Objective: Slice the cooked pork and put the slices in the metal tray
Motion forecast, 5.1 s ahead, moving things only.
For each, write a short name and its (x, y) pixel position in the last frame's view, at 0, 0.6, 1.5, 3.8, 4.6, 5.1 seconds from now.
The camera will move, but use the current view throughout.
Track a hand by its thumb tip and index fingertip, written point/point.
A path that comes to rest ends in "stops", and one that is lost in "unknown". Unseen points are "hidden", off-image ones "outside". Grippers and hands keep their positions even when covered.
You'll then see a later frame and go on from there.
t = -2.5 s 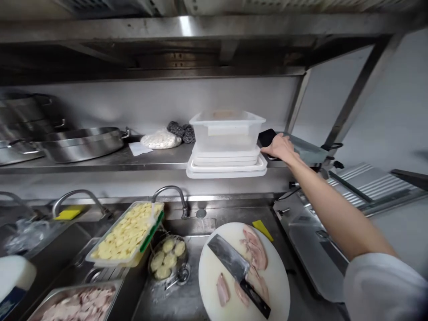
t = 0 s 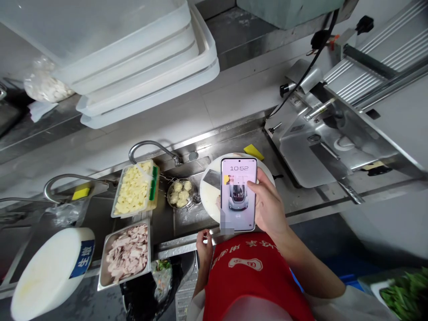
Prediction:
smartphone: (238, 194) (237, 194) (266, 172) hidden hidden hidden
cleaver with black handle: (213, 179) (213, 179) (213, 179) hidden (285, 194) (271, 209)
bunch of pork slices: (238, 200) (238, 200) (238, 200) (238, 200) (235, 195) (244, 192)
left hand: (208, 231)/(210, 233) (208, 230)/(210, 231) (209, 228)/(209, 228) (213, 196)/(209, 185) (230, 185)/(228, 179) (238, 193)/(234, 184)
right hand: (248, 180)/(245, 166) (247, 180)/(243, 166) (277, 165)/(258, 158) unknown

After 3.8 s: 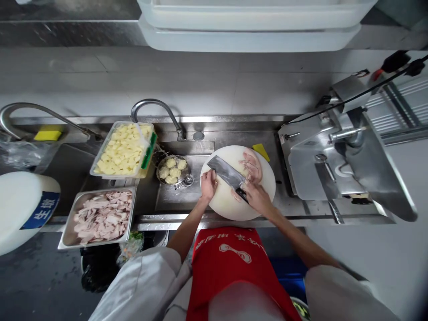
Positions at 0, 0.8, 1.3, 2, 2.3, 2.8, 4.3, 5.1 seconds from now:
cleaver with black handle: hidden (290, 201) (270, 210) (237, 222) (163, 225) (128, 224) (259, 217) (244, 208)
small chunk of cooked pork: (212, 178) (212, 178) (212, 178) (212, 178) (212, 178) (212, 178) (228, 197) (227, 197)
bunch of pork slices: (237, 192) (238, 188) (246, 187) (238, 188) (144, 197) (77, 223) hidden hidden
left hand: (215, 183)/(214, 171) (236, 177)/(234, 171) (242, 187)/(239, 177) (242, 193)/(243, 183) (140, 202)/(135, 193) (66, 219)/(69, 213) (231, 203)/(233, 201) (234, 196)/(229, 192)

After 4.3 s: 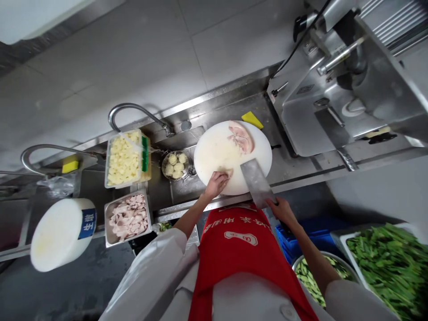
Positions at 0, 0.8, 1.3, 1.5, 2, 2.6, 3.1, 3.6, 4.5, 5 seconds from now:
cleaver with black handle: (258, 185) (241, 180) (232, 179) (232, 177) (231, 180) (229, 175) (228, 173) (230, 177) (228, 175) (224, 170)
right hand: (266, 198)/(271, 206) (253, 198)/(255, 203) (246, 199)/(244, 197) (247, 199)/(245, 197) (249, 205)/(246, 204) (245, 198)/(241, 197) (243, 194)/(240, 193) (245, 196)/(242, 195) (244, 195)/(241, 194) (242, 193)/(240, 192)

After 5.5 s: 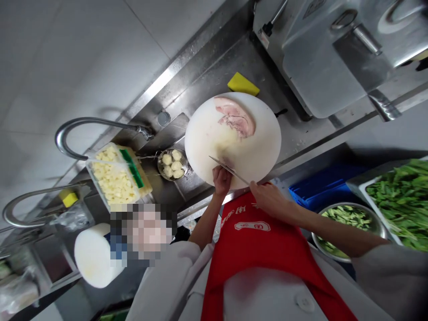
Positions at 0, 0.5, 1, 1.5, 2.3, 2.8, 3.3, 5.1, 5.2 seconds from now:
cleaver with black handle: (231, 172) (214, 159) (224, 168) (237, 143) (291, 155) hidden hidden hidden (248, 174)
small chunk of cooked pork: (224, 169) (222, 167) (222, 170) (224, 175) (224, 175) (224, 175) (224, 175) (231, 178) (229, 179)
small handful of pork slices: (228, 161) (228, 161) (228, 161) (228, 161) (238, 167) (154, 225) (128, 244) hidden hidden
left hand: (229, 172)/(229, 169) (227, 172)/(228, 170) (227, 173)/(229, 170) (210, 167)/(210, 165) (242, 167)/(240, 166) (161, 214)/(161, 217) (151, 216)/(148, 215) (236, 191)/(235, 171) (236, 192)/(235, 172)
right hand: (254, 189)/(251, 187) (239, 178)/(234, 172) (251, 188)/(247, 184) (255, 167)/(258, 168) (296, 183)/(295, 184) unknown

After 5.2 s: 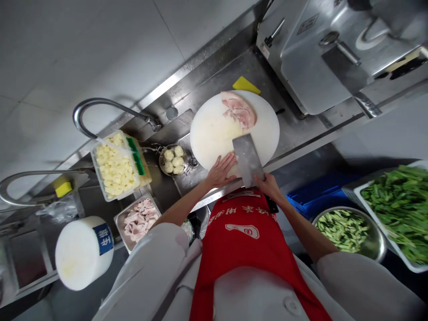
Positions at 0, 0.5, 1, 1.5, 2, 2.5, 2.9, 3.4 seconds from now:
cleaver with black handle: (249, 162) (246, 161) (248, 169) (249, 170) (242, 158) (242, 165) (242, 166) (240, 169)
left hand: (237, 177)/(236, 158) (237, 178)/(236, 158) (233, 181)/(234, 162) (233, 183)/(234, 163) (231, 184)/(234, 164) (231, 184)/(233, 164) (232, 183)/(234, 165) (230, 183)/(230, 164)
right hand: (253, 173)/(258, 179) (251, 175)/(255, 181) (254, 182)/(258, 188) (257, 183)/(261, 187) (249, 171)/(253, 175) (253, 177)/(258, 182) (251, 178)/(256, 182) (250, 184)/(256, 187)

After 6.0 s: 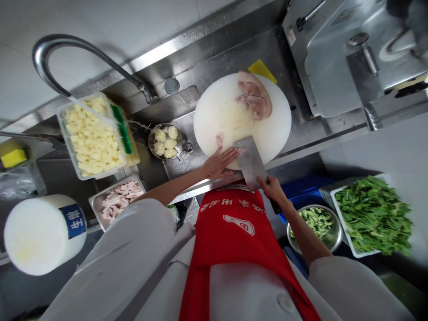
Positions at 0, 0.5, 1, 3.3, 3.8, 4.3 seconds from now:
cleaver with black handle: (251, 164) (250, 163) (243, 154) (255, 165) (255, 167) hidden
right hand: (257, 176)/(261, 183) (257, 176)/(260, 181) (250, 169)/(254, 174) (262, 180)/(266, 188) (259, 179)/(265, 186) unknown

